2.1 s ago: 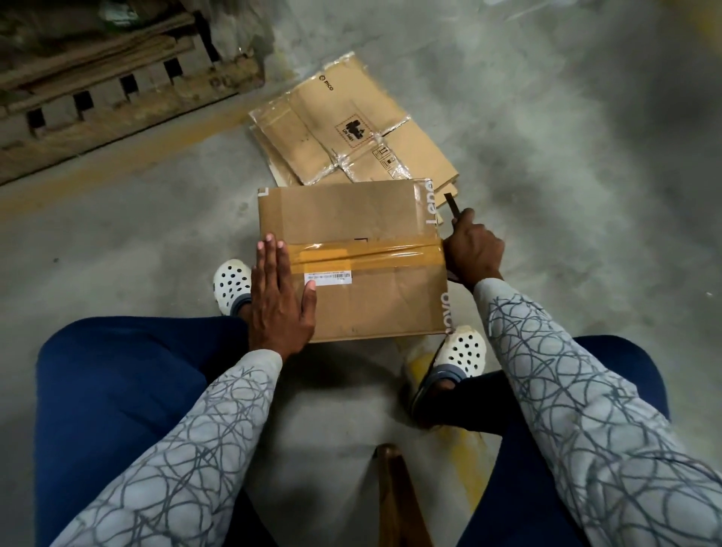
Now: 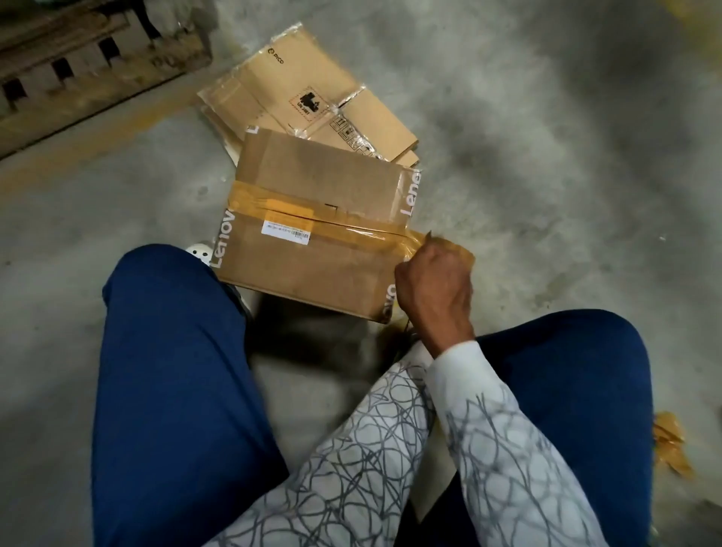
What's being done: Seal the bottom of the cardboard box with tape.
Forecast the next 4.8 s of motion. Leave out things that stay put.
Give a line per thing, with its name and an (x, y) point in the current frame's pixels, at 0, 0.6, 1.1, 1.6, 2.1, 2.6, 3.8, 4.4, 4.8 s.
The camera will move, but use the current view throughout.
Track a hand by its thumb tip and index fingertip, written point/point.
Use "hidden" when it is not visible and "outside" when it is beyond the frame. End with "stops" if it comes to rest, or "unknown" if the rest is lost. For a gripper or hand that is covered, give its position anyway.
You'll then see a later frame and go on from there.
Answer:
roll of brown packing tape: hidden hidden hidden (357, 360) (286, 336) (293, 352) (339, 392) (401, 444) (420, 461)
blue-handled knife: hidden hidden (436, 234) (439, 267) (350, 327) (343, 329) (352, 337) (452, 385) (466, 393)
right hand: (416, 268)/(411, 279) (407, 285)/(410, 294) (421, 223)/(414, 237) (435, 267)/(423, 268) (293, 353)/(312, 343) (297, 367)/(313, 333) (309, 367)/(341, 359) (366, 410)/(419, 386) (388, 424)/(438, 392)

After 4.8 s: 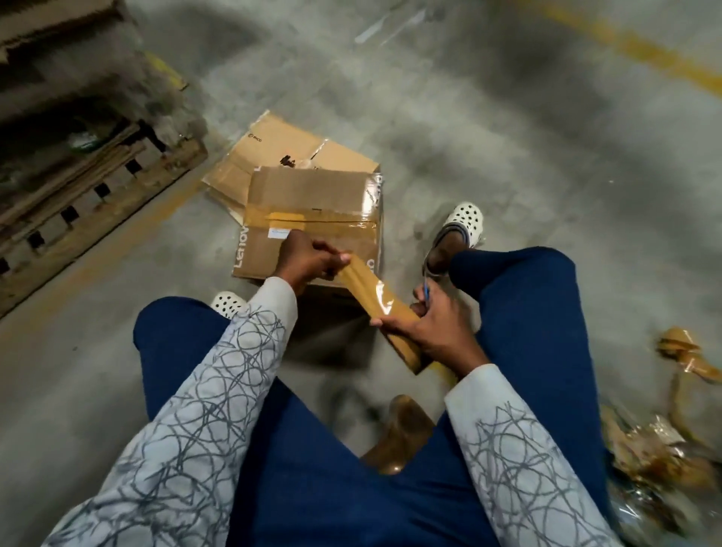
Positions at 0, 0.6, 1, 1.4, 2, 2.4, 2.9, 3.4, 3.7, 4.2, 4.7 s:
roll of brown packing tape: (408, 346) (386, 279) (394, 264) (392, 270) (381, 287) (376, 307) (370, 312) (347, 337) (353, 343) (334, 349) (336, 341)
blue-handled knife: (425, 288) (415, 275) (422, 256) (418, 261) (407, 276) (406, 283) (418, 218) (411, 222) (412, 233) (414, 235) (421, 242)
left hand: (348, 260)/(340, 256) (385, 193)/(382, 182) (392, 165)/(390, 158) (388, 170)/(385, 164) (370, 220)/(366, 215) (378, 295)/(378, 309) (368, 312)/(362, 323) (340, 332)/(334, 339) (352, 344)/(343, 348) (346, 332)/(338, 351) (344, 326)/(335, 345)
right hand: (375, 319)/(411, 299) (379, 271)/(392, 277) (388, 252)/(400, 260) (386, 252)/(397, 260) (380, 265)/(389, 273) (380, 276)/(383, 289) (374, 228)/(407, 232) (375, 230)/(405, 236) (373, 235)/(398, 240) (376, 243)/(405, 242) (380, 244)/(408, 248)

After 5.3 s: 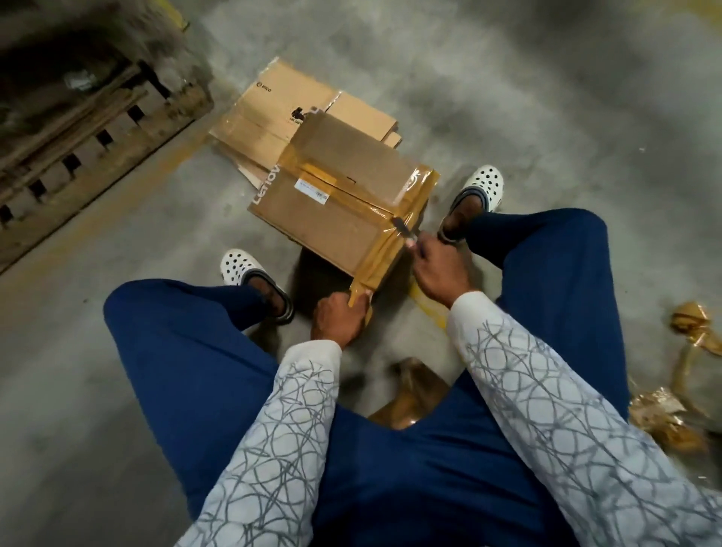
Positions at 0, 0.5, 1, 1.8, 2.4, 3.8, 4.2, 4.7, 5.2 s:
brown Lenovo cardboard box: (342, 196) (342, 196) (342, 196) (365, 189) (359, 188) (352, 181) (351, 187) (360, 182) (365, 185)
roll of brown packing tape: (358, 308) (349, 315) (347, 312) (322, 319) (355, 334) hidden hidden (374, 286) (292, 245)
blue-handled knife: (407, 235) (391, 258) (375, 282) (414, 237) (388, 247) (460, 192) (468, 157) (442, 200) (413, 250)
left hand: (365, 293)/(354, 309) (349, 304)/(338, 306) (349, 310)/(342, 312) (329, 323)/(324, 329) (352, 315)/(338, 313) (383, 261)/(369, 276) (385, 265)/(376, 273) (386, 245)/(376, 258) (278, 190)/(253, 189)
right hand: (409, 242)/(410, 249) (390, 311)/(389, 296) (374, 293)/(388, 295) (397, 257)/(409, 249) (386, 270)/(387, 258) (411, 199)/(436, 203) (436, 159)/(448, 165) (410, 204)/(435, 212) (377, 256)/(399, 261)

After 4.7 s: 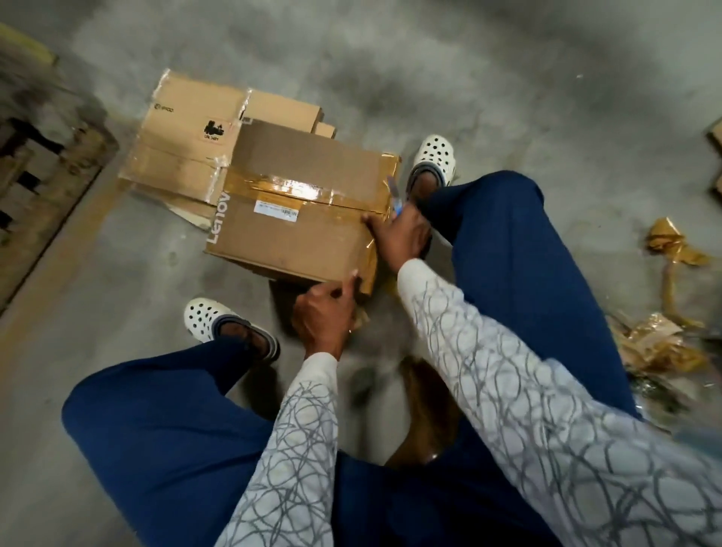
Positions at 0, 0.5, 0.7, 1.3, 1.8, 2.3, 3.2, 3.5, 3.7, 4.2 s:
roll of brown packing tape: (351, 318) (248, 297) (254, 299) (307, 356) (323, 326) (357, 318) (318, 357) (299, 353) (275, 355) (224, 315)
blue-handled knife: (396, 202) (381, 265) (387, 264) (394, 188) (373, 300) (382, 294) (342, 328) (330, 332) (314, 335) (247, 299)
left hand: (351, 271)/(344, 286) (211, 245)/(184, 247) (220, 249)/(212, 243) (282, 313)/(289, 310) (298, 310)/(287, 290) (311, 301)/(297, 282) (294, 317)/(286, 314) (241, 294)/(232, 295) (218, 276)/(208, 275) (186, 244)/(181, 244)
right hand: (363, 217)/(392, 216) (344, 284)/(370, 279) (356, 284)/(375, 280) (367, 219)/(379, 201) (332, 303)/(345, 310) (356, 321)/(357, 325) (305, 350)/(343, 348) (298, 345)/(324, 355) (281, 348)/(304, 355) (200, 336)/(235, 306)

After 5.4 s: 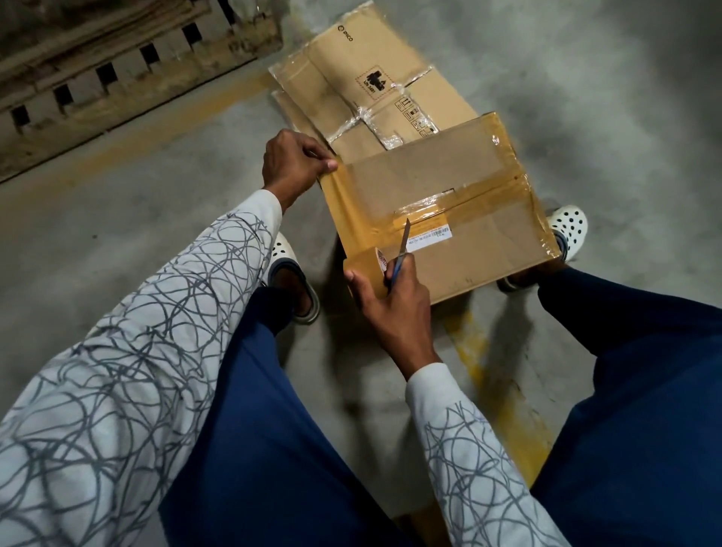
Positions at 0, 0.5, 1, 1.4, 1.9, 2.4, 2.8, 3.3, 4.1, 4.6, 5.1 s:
roll of brown packing tape: (365, 275) (358, 280) (374, 300) (394, 366) (399, 372) (406, 374) (409, 378) (407, 373) (415, 368) (419, 371) (424, 370)
blue-handled knife: (399, 261) (387, 275) (407, 282) (431, 359) (428, 363) (441, 366) (441, 355) (432, 332) (411, 282) (413, 284) (447, 340)
left hand: (337, 166)/(330, 159) (341, 194)/(349, 178) (336, 208)/(342, 176) (335, 209)/(343, 185) (336, 206)/(316, 177) (319, 225)/(306, 201) (411, 368)/(424, 370) (410, 371)/(416, 371) (407, 366)/(409, 357) (412, 367)/(416, 362) (426, 373)/(423, 364)
right hand: (352, 272)/(388, 274) (337, 286)/(374, 291) (362, 291)/(394, 293) (383, 360)/(413, 373) (388, 359)/(417, 376) (400, 366)/(428, 380) (422, 359)/(412, 372) (431, 341)/(441, 343) (380, 325)/(414, 286) (385, 327)/(418, 290) (467, 355)/(451, 340)

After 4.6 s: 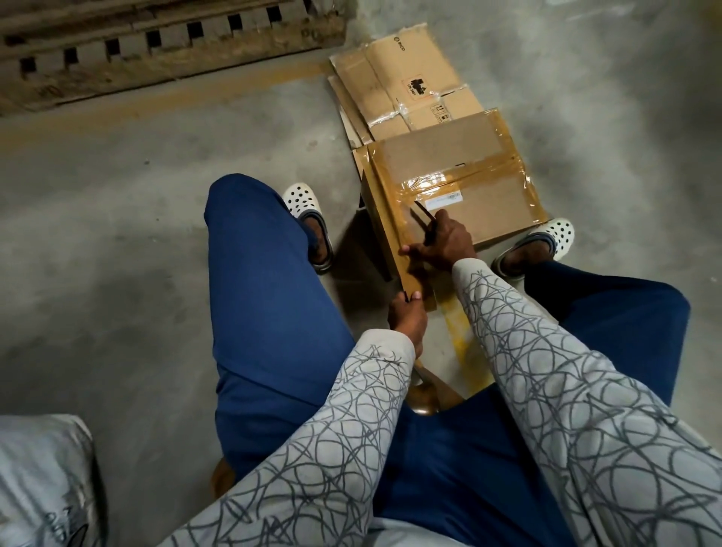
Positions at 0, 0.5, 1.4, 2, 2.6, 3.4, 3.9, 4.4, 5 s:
roll of brown packing tape: (420, 299) (423, 300) (426, 326) (414, 328) (452, 310) (469, 282) (465, 270) (448, 235) (460, 264)
blue-handled knife: (431, 219) (450, 263) (475, 269) (421, 250) (470, 285) (500, 264) (489, 257) (469, 227) (447, 253)
left hand: (415, 293)/(417, 294) (426, 299)/(423, 299) (415, 307)/(414, 315) (393, 299)/(389, 303) (426, 288)/(429, 288) (414, 257)/(406, 260) (396, 184)/(363, 169) (390, 161)/(363, 147) (412, 239)/(387, 236)
right hand: (403, 249)/(432, 228) (464, 275)/(453, 265) (471, 276)/(474, 277) (420, 272)/(426, 257) (436, 293)/(448, 299) (464, 268)/(483, 270) (460, 263)/(474, 262) (445, 232)/(463, 243) (437, 266)/(446, 267)

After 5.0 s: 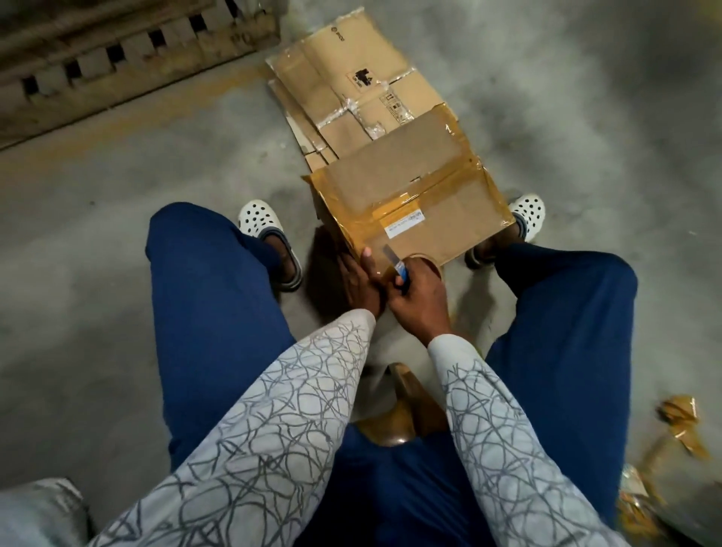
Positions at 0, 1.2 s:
roll of brown packing tape: (415, 276) (350, 272)
blue-handled knife: (399, 266) (432, 188)
left hand: (366, 253)/(342, 252) (328, 236)/(333, 243)
right hand: (391, 282)/(401, 282) (414, 173)/(423, 212)

